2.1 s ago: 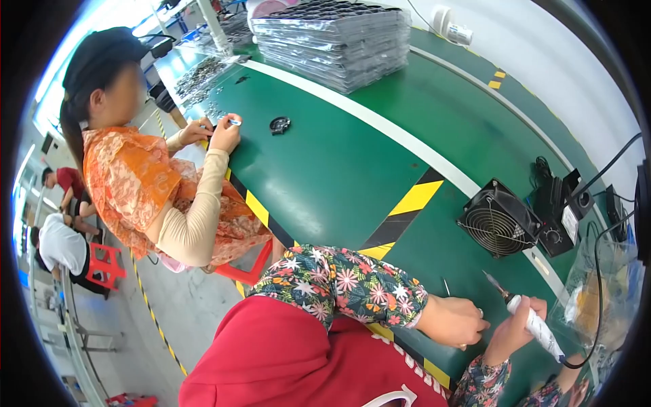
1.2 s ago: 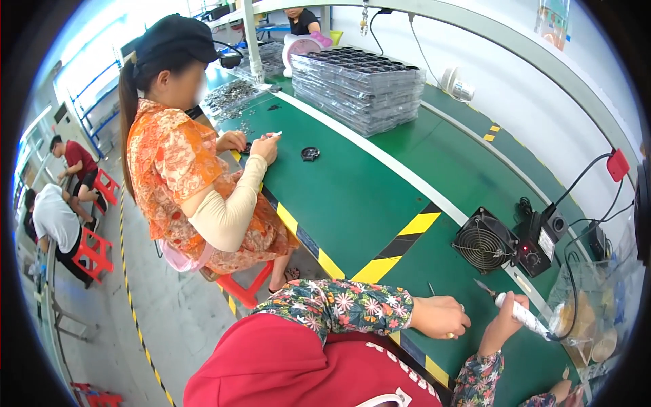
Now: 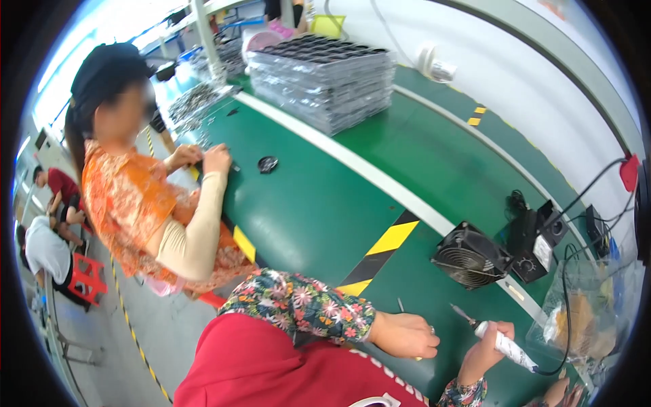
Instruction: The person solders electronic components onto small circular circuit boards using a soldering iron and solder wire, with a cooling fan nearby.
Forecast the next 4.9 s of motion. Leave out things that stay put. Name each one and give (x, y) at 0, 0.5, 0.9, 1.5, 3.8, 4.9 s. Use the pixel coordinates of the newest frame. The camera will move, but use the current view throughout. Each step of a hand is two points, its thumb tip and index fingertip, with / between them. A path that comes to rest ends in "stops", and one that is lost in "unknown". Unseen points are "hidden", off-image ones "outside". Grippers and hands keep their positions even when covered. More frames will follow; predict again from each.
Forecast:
right hand: (495, 324)/(498, 328) (497, 321)/(499, 325) (487, 321)/(490, 326) (481, 318)/(482, 325) (487, 318)/(488, 324) (497, 319)/(498, 325)

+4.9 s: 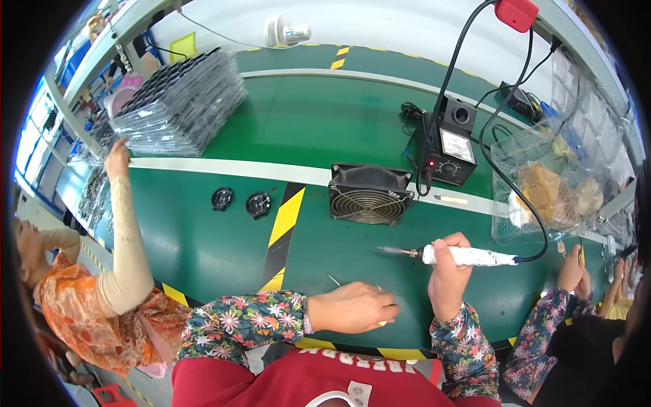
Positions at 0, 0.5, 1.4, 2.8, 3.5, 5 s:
white-wrapped soldering iron: (453, 255) (451, 256) (454, 253) (453, 255) (447, 266) (438, 277)
yellow-handled metal pick: (358, 301) (356, 301) (341, 298) (301, 272) (312, 270) (341, 270)
round black circuit board housing: (258, 205) (258, 205) (258, 205) (353, 266) (363, 264) (369, 262)
left hand: (393, 323)/(396, 311) (391, 323)/(397, 311) (378, 317)/(383, 306) (343, 284)/(350, 270) (352, 283)/(360, 270) (375, 283)/(355, 272)
right hand: (442, 242)/(447, 247) (441, 244)/(445, 248) (443, 241)/(447, 246) (443, 241)/(447, 245) (428, 253)/(434, 256) (409, 265)/(416, 266)

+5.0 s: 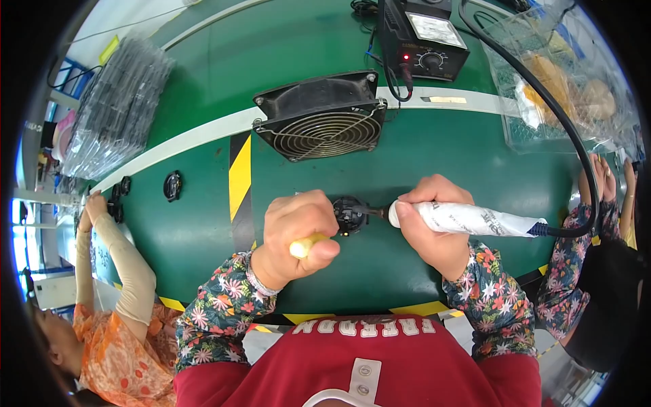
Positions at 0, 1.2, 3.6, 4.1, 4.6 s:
white-wrapped soldering iron: (446, 217) (440, 224) stops
left hand: (355, 252)/(331, 234) (342, 238)/(325, 229) unknown
right hand: (402, 206)/(412, 206) (392, 213)/(405, 211) (397, 212)/(412, 217) stops

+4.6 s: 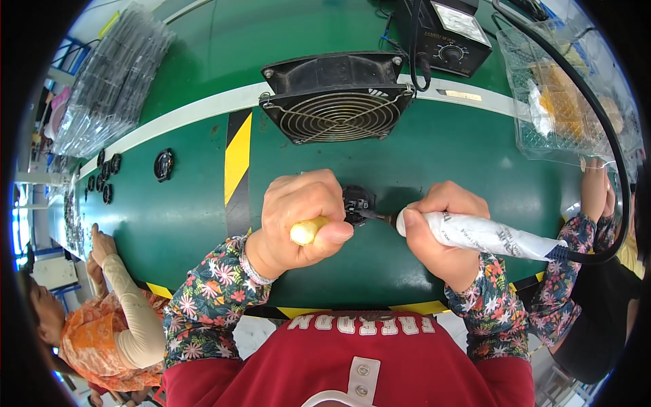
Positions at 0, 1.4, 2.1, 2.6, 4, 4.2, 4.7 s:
white-wrapped soldering iron: (455, 229) (450, 228) (450, 231) (450, 241) (476, 239) (469, 240) (477, 237)
yellow-handled metal pick: hidden (305, 223) (306, 225) (309, 221) (376, 237) (364, 239) (212, 223)
round black circuit board housing: (355, 206) (355, 206) (355, 206) (355, 206) (529, 205) (605, 198) hidden
right hand: (410, 213)/(426, 217) (403, 214)/(420, 218) (407, 213)/(420, 217) (397, 221)/(414, 221) (442, 209)/(459, 212) (431, 212)/(447, 207) (450, 211)/(460, 209)

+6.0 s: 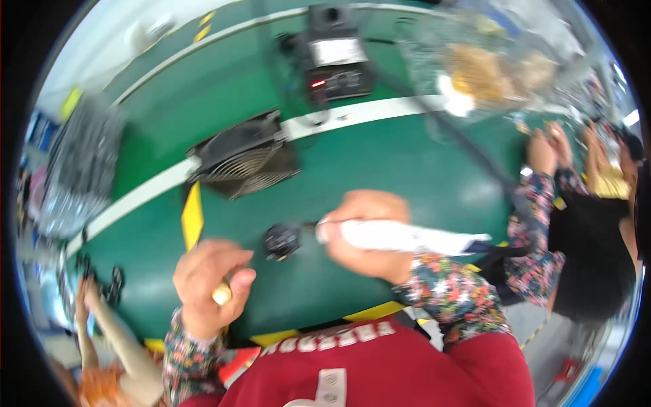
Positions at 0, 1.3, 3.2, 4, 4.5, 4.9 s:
white-wrapped soldering iron: (384, 235) (357, 237) (354, 241) (361, 234) stops
yellow-handled metal pick: (220, 291) (233, 273) (235, 271) (239, 271) stops
left hand: (259, 278)/(249, 257) (259, 274)/(259, 261) (275, 263)/(256, 261) (280, 263)/(257, 263) (285, 263)/(259, 264) (286, 261)/(259, 262)
right hand: (328, 230)/(338, 228) (315, 237)/(323, 232) (307, 241)/(324, 242) (321, 232)/(334, 231) (315, 235)/(332, 236) (316, 234)/(333, 235)

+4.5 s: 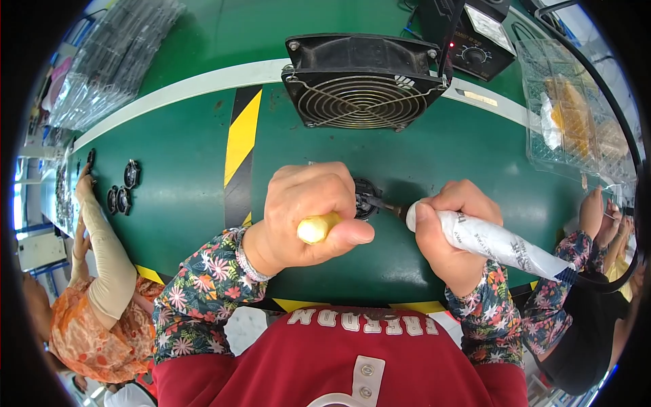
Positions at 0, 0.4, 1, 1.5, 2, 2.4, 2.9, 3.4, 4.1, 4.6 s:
white-wrapped soldering iron: (468, 232) (469, 229) (469, 230) (466, 238) (467, 235) (464, 230) (459, 236) (459, 240) (489, 228) (513, 224)
yellow-handled metal pick: (318, 226) (318, 222) (319, 220) (318, 217) (314, 214) (316, 216) (317, 221) (313, 218) (281, 214) (309, 195)
round black circuit board housing: (362, 198) (362, 198) (362, 198) (362, 198) (362, 198) (362, 198) (362, 198) (362, 198) (353, 204) (577, 253)
left hand: (386, 234)/(341, 219) (386, 230)/(341, 217) (387, 229)/(338, 217) (387, 224)/(341, 213) (375, 224)/(342, 209) (386, 225)/(338, 214) (385, 226)/(339, 216) (376, 222)/(340, 214) (343, 220)/(350, 199) (347, 189)/(349, 182)
right hand: (419, 208)/(438, 217) (420, 207)/(438, 216) (421, 211)/(438, 218) (417, 218)/(435, 225) (417, 214)/(435, 218) (413, 213)/(429, 216) (407, 216)/(428, 221) (406, 217)/(425, 224) (452, 202)/(462, 202) (504, 190)/(508, 206)

